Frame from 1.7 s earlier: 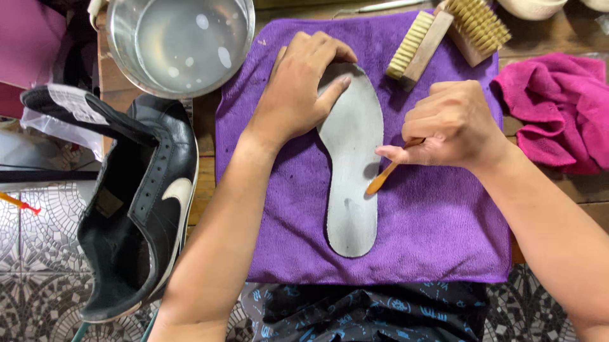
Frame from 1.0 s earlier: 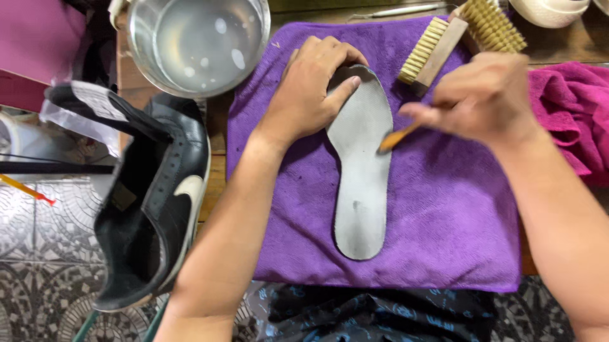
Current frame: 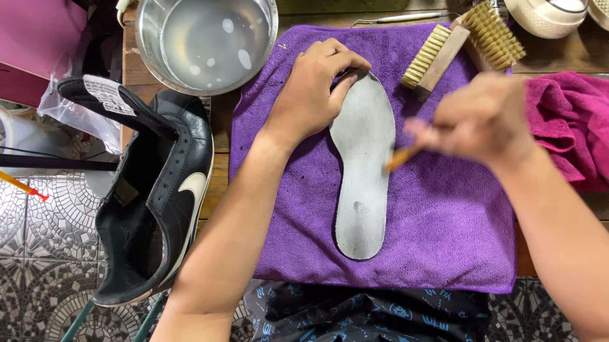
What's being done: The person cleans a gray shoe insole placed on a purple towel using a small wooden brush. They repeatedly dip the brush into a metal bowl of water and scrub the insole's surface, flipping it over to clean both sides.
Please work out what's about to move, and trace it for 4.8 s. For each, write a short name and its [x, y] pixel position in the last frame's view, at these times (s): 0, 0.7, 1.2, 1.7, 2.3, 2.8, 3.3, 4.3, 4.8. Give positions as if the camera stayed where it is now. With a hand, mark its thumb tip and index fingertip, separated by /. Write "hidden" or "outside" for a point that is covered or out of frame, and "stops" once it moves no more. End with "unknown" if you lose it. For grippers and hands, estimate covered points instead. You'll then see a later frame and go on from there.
wooden toothbrush: [422, 144] [408, 168] [418, 134] [383, 136] [270, 32] [308, 25] [310, 33] [395, 118] [394, 131]
left hand: [356, 78]/[368, 71] [354, 78]/[367, 71] [354, 79]/[366, 68] [353, 78]/[365, 71] [343, 72]/[338, 72] [357, 75]/[355, 66] [351, 78]/[346, 71] [356, 79]/[366, 72] [355, 78]/[366, 72]
right hand: [406, 123]/[447, 129] [391, 144]/[433, 143] [402, 119]/[445, 127] [369, 114]/[413, 132] [280, 37]/[291, 39] [324, 29]/[332, 41] [323, 39]/[331, 48] [403, 121]/[400, 118] [387, 135]/[405, 125]

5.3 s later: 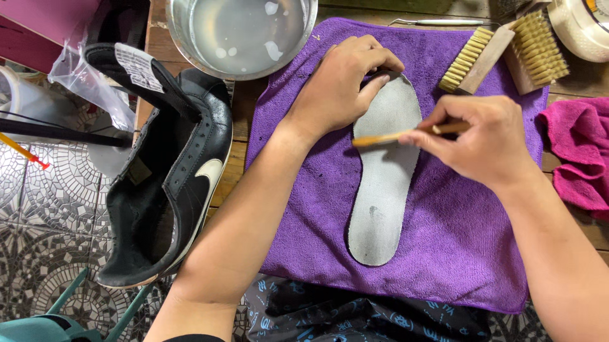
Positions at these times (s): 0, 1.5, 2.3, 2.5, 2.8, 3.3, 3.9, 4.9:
wooden toothbrush: [412, 135] [415, 131] [416, 148] [422, 129] [420, 133] [419, 148] [424, 140] [428, 129]
right hand: [402, 139]/[426, 133] [405, 134]/[435, 131] [410, 147]/[437, 140] [413, 133]/[440, 129] [411, 138]/[437, 134] [412, 154]/[441, 145] [414, 144]/[440, 139] [416, 140]/[441, 135]

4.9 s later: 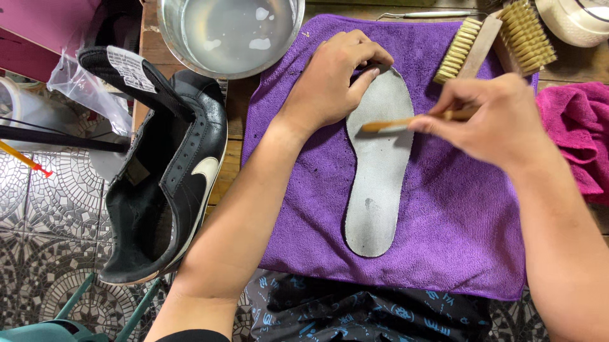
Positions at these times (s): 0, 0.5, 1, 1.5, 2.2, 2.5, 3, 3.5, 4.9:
wooden toothbrush: [419, 121] [402, 141] [407, 116] [410, 101] [426, 142] [435, 140] [456, 144] [435, 165] [435, 138]
left hand: [377, 72]/[391, 66] [376, 72]/[391, 66] [377, 71]/[392, 62] [372, 67]/[389, 60] [372, 65]/[389, 59] [371, 66]/[389, 61] [370, 68]/[389, 61] [375, 68]/[391, 61] [390, 70]/[391, 54]
right hand: [408, 132]/[432, 126] [393, 143]/[418, 135] [397, 122]/[420, 117] [403, 113]/[423, 111] [427, 137]/[448, 145] [434, 134]/[456, 145] [453, 151]/[471, 154] [437, 166]/[447, 165] [429, 104]/[458, 121]

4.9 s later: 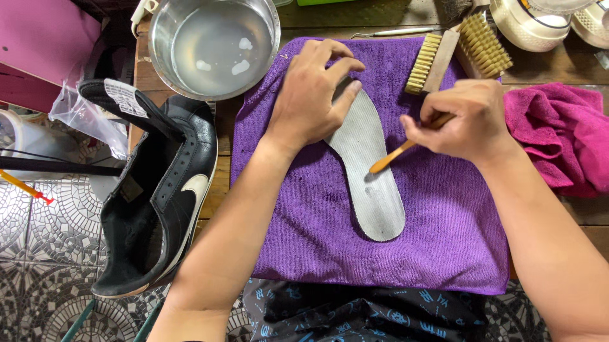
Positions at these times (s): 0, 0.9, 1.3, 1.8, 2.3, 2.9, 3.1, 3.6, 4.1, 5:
wooden toothbrush: [410, 143] [416, 139] [423, 115] [422, 117] [414, 132] [401, 161] [393, 194] [408, 180] [404, 191] [463, 110]
left hand: [360, 83]/[360, 69] [366, 101]/[372, 74] [364, 101]/[363, 91] [367, 102]/[364, 92] [374, 113]/[365, 93] [378, 126]/[365, 94] [379, 126]/[365, 95] [378, 126]/[365, 94] [377, 127]/[364, 93] [363, 103]/[357, 104]
right hand: [402, 112]/[430, 126] [430, 99]/[449, 124] [440, 92]/[451, 112] [437, 93]/[448, 116] [429, 97]/[448, 124] [402, 133]/[421, 151] [393, 158]/[409, 173] [404, 143]/[422, 166] [403, 162]/[415, 177] [454, 74]/[491, 101]

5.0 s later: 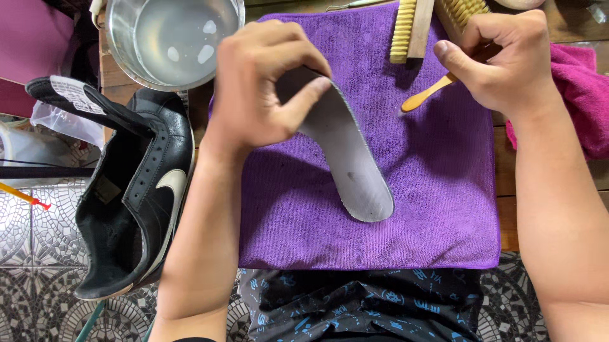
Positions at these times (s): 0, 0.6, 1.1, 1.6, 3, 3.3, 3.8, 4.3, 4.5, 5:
gray shoe insole: [341, 143] [311, 130] stops
wooden toothbrush: [447, 80] [441, 101] [425, 110] [405, 116] [426, 157] [418, 156] [418, 157] [419, 161] [424, 154] [423, 144]
left hand: [331, 80]/[326, 82] [264, 106]/[268, 100] [376, 163]/[387, 128] [370, 175]/[384, 126] stops
right hand: [436, 42]/[476, 68] [424, 72]/[458, 87] [422, 83]/[441, 95] [408, 89]/[435, 93] [445, 125]/[468, 154] [436, 123]/[460, 154] [419, 145]/[450, 159] [423, 162]/[438, 165] [426, 158]/[442, 164] [415, 152]/[432, 162]

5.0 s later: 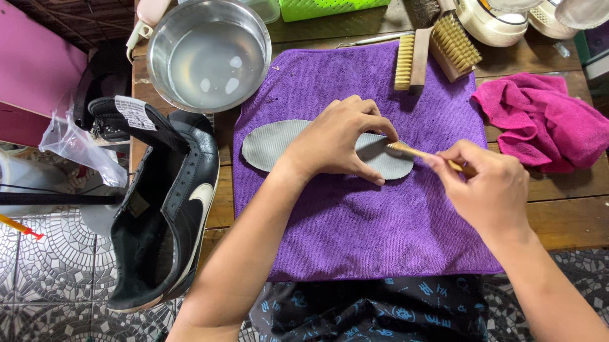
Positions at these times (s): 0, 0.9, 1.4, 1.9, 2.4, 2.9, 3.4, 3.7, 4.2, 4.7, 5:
wooden toothbrush: [429, 158] [441, 165] [428, 189] [419, 183] [437, 166] [417, 173] [438, 157] [428, 154] [425, 155] [417, 152] [434, 160]
left hand: [384, 190]/[393, 143] [380, 191]/[394, 142] [381, 190]/[393, 142] [379, 190]/[393, 142] [378, 189]/[393, 134] [378, 190]/[390, 132] [380, 189]/[392, 132] [380, 189]/[392, 133] [380, 188]/[382, 136] [379, 190]/[394, 119] [379, 189]/[393, 124]
right hand: [422, 165]/[439, 173] [438, 171]/[454, 179] [426, 191]/[444, 199] [418, 183]/[438, 191] [434, 169]/[450, 177] [419, 171]/[434, 176] [432, 159]/[448, 162] [426, 154]/[442, 161] [424, 157]/[440, 167] [419, 155]/[433, 165] [434, 162]/[452, 174]

